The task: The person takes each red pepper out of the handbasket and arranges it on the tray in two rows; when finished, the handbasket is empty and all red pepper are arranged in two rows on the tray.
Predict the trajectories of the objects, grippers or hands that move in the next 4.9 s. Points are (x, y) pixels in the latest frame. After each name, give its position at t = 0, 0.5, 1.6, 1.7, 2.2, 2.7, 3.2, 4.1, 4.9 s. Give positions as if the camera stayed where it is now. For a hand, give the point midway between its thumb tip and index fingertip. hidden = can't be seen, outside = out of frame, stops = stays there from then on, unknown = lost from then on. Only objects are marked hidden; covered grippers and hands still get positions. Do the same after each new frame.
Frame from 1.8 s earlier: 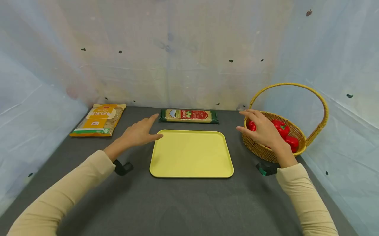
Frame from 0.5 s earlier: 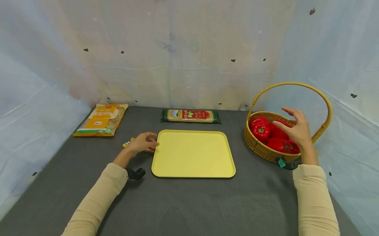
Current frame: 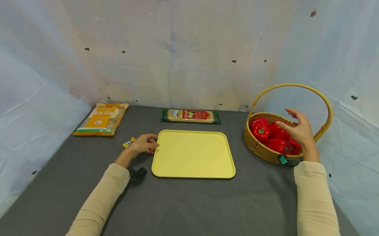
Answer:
red bell pepper: (280, 130) (280, 130) (281, 130) (281, 129) (281, 128) (280, 122) (259, 117) (208, 123) (175, 128)
right hand: (281, 115) (282, 116) (280, 126) (281, 126) (282, 124) (281, 113) (260, 112) (206, 120) (172, 124)

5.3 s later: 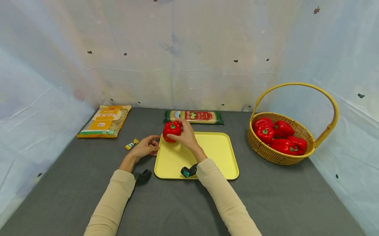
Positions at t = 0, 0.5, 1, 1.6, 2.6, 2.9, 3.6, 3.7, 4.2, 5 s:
right hand: (169, 127) (169, 129) (170, 128) (170, 128) (173, 126) (177, 122) (223, 113) (231, 113) (270, 107) (285, 114)

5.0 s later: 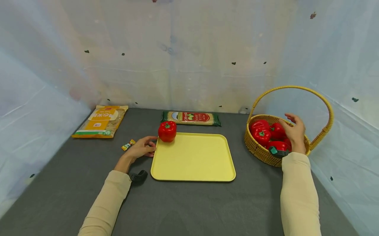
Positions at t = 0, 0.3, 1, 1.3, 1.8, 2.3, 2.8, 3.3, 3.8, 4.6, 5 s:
red bell pepper: (278, 131) (278, 131) (279, 130) (279, 130) (277, 131) (279, 129) (279, 125) (271, 113) (238, 117) (203, 130) (196, 133)
right hand: (281, 116) (283, 118) (278, 124) (278, 126) (276, 130) (279, 128) (282, 123) (275, 114) (242, 117) (205, 128) (198, 131)

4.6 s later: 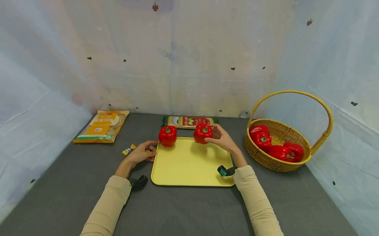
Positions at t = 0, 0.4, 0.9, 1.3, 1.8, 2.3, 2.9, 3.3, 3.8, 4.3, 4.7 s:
red bell pepper: (203, 134) (196, 137) stops
right hand: (205, 132) (198, 135) (196, 133) (196, 133) (197, 132) (213, 123) (253, 112) (270, 109) (273, 115) (271, 118) (267, 123)

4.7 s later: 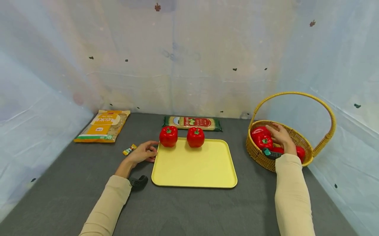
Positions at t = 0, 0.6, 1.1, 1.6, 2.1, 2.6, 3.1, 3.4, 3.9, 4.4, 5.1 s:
red bell pepper: (260, 132) (260, 132) (260, 131) (264, 127) (264, 121) (251, 118) (236, 121) (229, 128) (221, 135) (220, 138) (220, 138)
right hand: (269, 124) (266, 129) (268, 129) (269, 124) (269, 116) (253, 116) (237, 120) (229, 127) (221, 133) stops

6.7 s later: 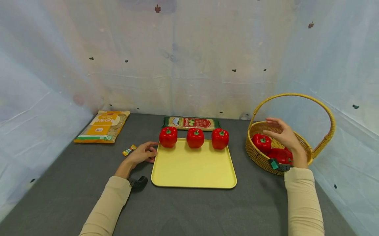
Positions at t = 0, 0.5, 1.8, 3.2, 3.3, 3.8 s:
red bell pepper: (262, 143) (262, 143) (262, 143) (245, 128) (239, 129) (210, 138)
right hand: (264, 125) (266, 129) (262, 140) (248, 126) (242, 127) (212, 135)

